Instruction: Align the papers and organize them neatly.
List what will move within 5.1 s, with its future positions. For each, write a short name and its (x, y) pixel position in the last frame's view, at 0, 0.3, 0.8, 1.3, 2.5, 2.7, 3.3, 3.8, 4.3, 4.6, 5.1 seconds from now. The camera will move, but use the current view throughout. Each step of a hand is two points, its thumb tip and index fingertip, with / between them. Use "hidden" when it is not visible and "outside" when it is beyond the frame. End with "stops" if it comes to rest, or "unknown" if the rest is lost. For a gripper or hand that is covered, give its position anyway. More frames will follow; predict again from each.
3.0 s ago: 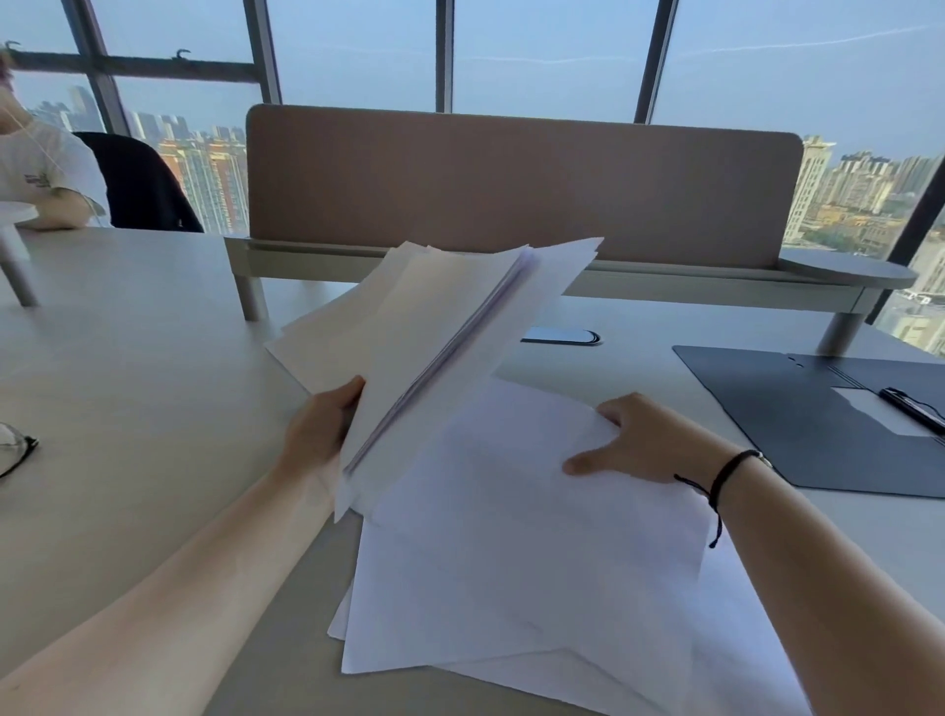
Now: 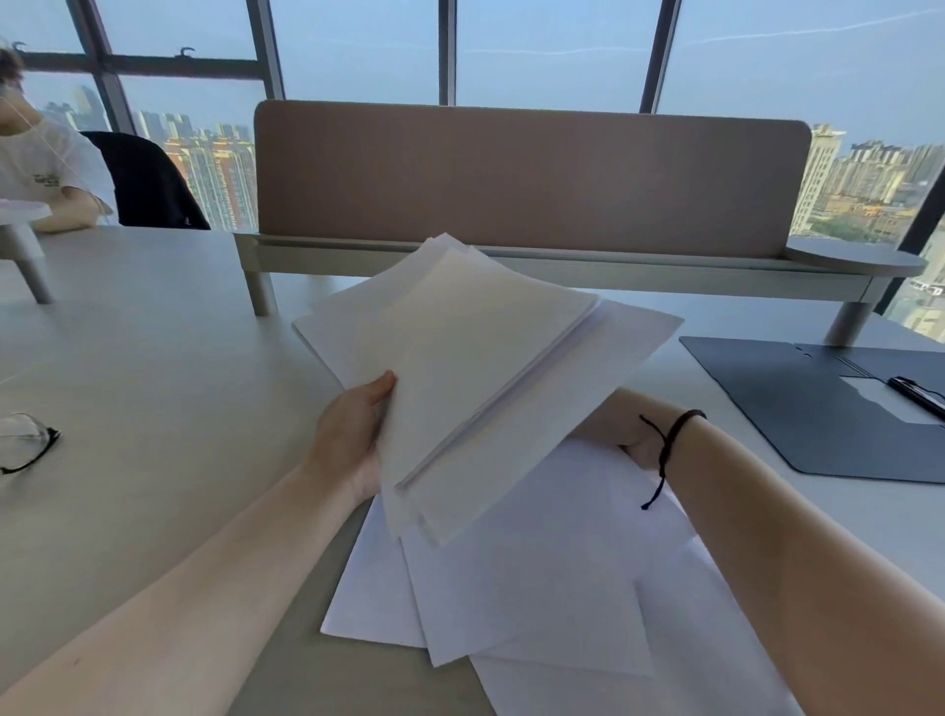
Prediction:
stack of white papers: (472, 376) (487, 411) (532, 442) (516, 401) (562, 335) (563, 331) (559, 319) (598, 279) (522, 334) (517, 343) (529, 369)
left hand: (401, 378)/(427, 373) (404, 372)/(427, 370) (464, 402)/(476, 398) (451, 355)/(453, 322) (493, 212)/(490, 202) (494, 327)/(497, 330) (504, 421)/(498, 410) (487, 396)/(491, 375) (419, 369)/(416, 339) (398, 347)/(392, 322) (412, 338)/(405, 320)
right hand: (544, 441)/(532, 437) (594, 423)/(576, 416) (611, 343)/(590, 372) (573, 365)/(565, 357) (698, 206)/(686, 207) (657, 298)/(628, 295) (585, 429)/(578, 416) (579, 395)/(563, 392) (697, 355)/(674, 345) (688, 365)/(679, 360) (662, 357)/(639, 341)

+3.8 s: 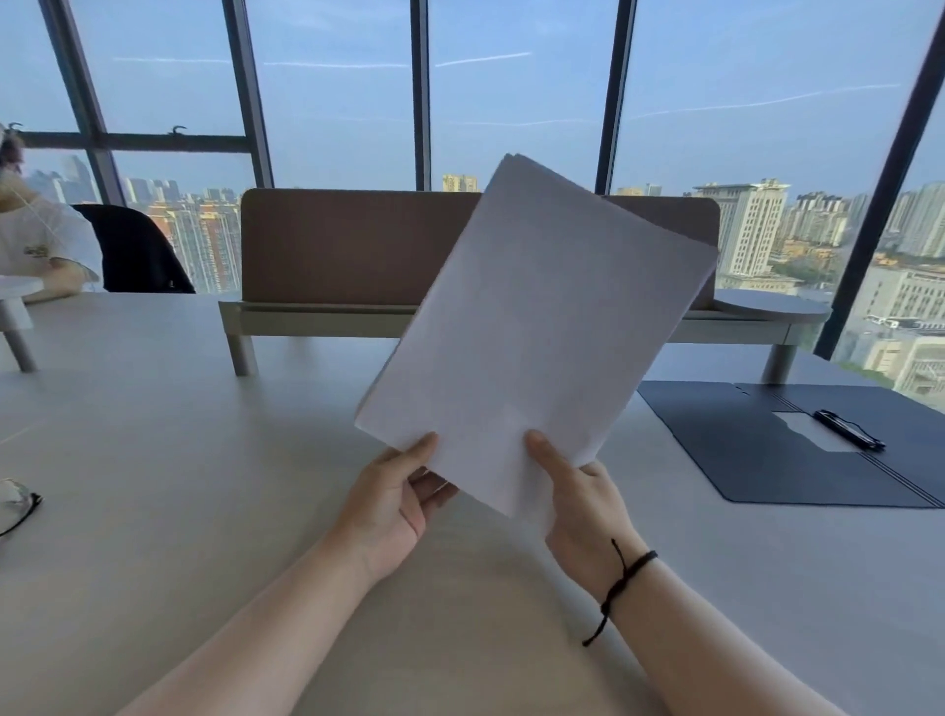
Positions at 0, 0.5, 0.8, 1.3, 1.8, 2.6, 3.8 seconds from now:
stack of white papers: (534, 340) (471, 389) (467, 397) (477, 420) (484, 421) (482, 420) (491, 387)
left hand: (443, 445)/(448, 426) (381, 423)/(379, 397) (363, 405)/(357, 383) (375, 396)/(369, 380) (359, 432)/(377, 415) (346, 440)/(357, 445) (422, 379)/(420, 362)
right hand: (524, 440)/(511, 438) (619, 402)/(602, 393) (614, 410)/(606, 406) (584, 406)/(570, 392) (570, 435)/(565, 415) (549, 473)/(546, 465) (543, 384)/(540, 383)

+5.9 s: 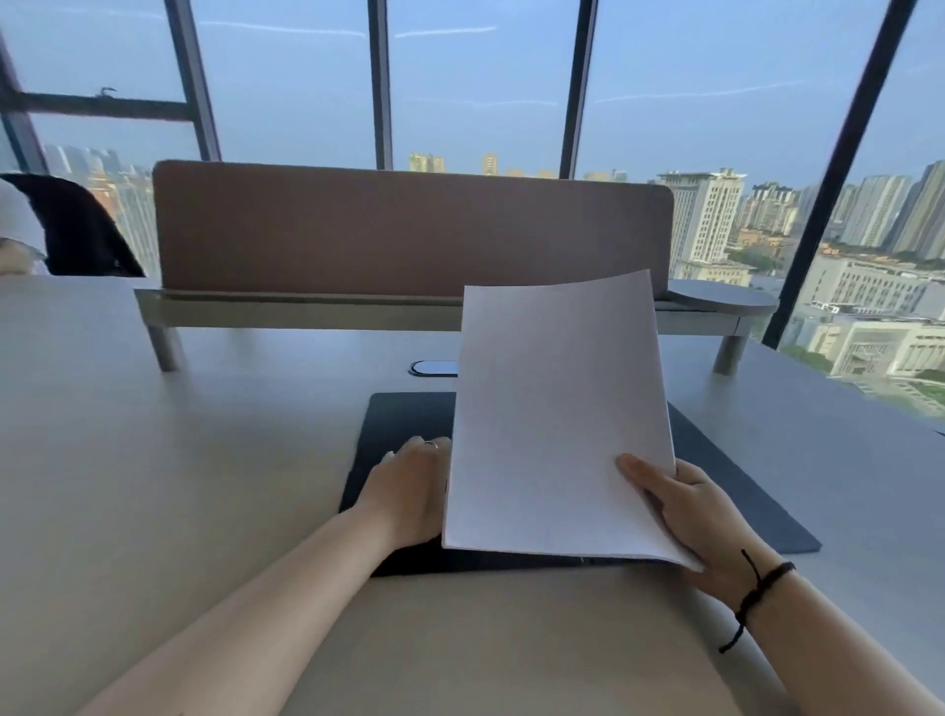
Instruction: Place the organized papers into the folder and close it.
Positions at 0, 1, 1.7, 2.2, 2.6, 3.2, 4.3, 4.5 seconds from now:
stack of white papers: (561, 428) (390, 478) (452, 502) (511, 472) (504, 492) (495, 485) (485, 512) (483, 513)
black clip folder: (554, 480) (344, 517) stops
left hand: (464, 485)/(454, 493) (323, 445)/(357, 455) (373, 462)/(405, 483) (423, 460)/(372, 477) (397, 470)/(364, 485) (372, 467)/(357, 479) (394, 464)/(371, 490) (397, 464)/(376, 494)
right hand: (623, 459)/(605, 473) (469, 483)/(456, 495) (528, 474)/(510, 486) (580, 464)/(569, 472) (570, 471)/(556, 475) (562, 465)/(542, 472) (556, 476)/(546, 481) (556, 477)/(547, 484)

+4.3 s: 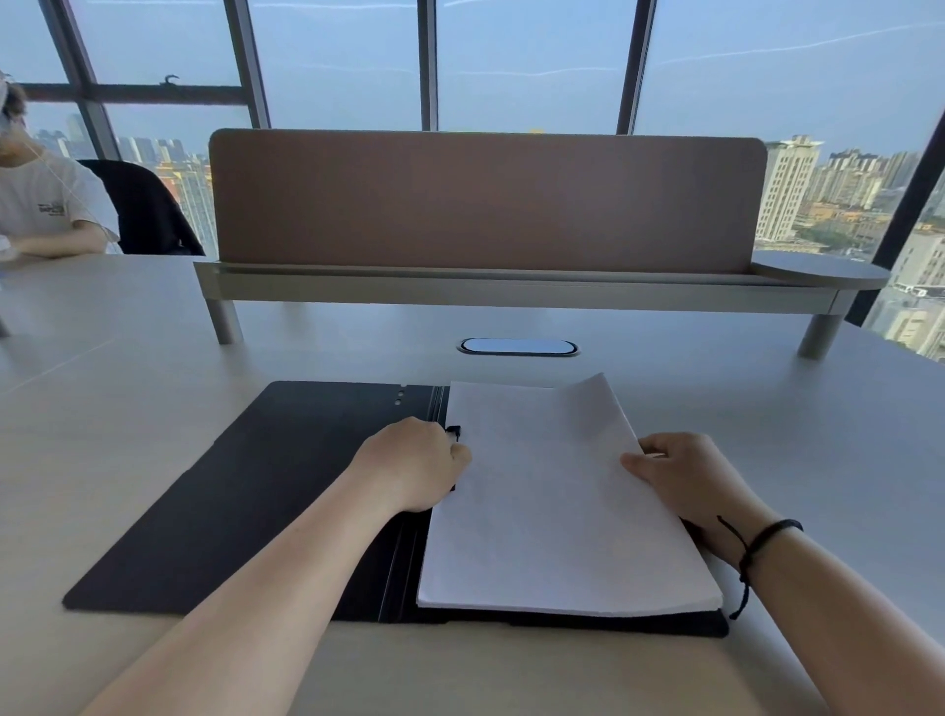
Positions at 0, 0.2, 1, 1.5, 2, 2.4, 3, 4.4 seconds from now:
stack of white papers: (549, 499) (547, 500) (532, 477) (532, 477) (532, 477) (532, 477) hidden hidden
black clip folder: (421, 495) (421, 495) (421, 495) (403, 501) (405, 558) (563, 475) (533, 483) (932, 433)
left hand: (451, 443)/(428, 469) (454, 443)/(433, 474) (277, 462)/(234, 458) (248, 450)/(221, 446) (508, 270)/(488, 268) (569, 397)/(576, 385) (471, 474)/(477, 448) (910, 426)/(873, 421)
right hand: (627, 464)/(615, 469) (627, 465)/(616, 472) (583, 495)/(603, 457) (544, 514)/(546, 484) (530, 524)/(539, 496) (663, 449)/(642, 442) (604, 492)/(608, 450) (912, 428)/(928, 443)

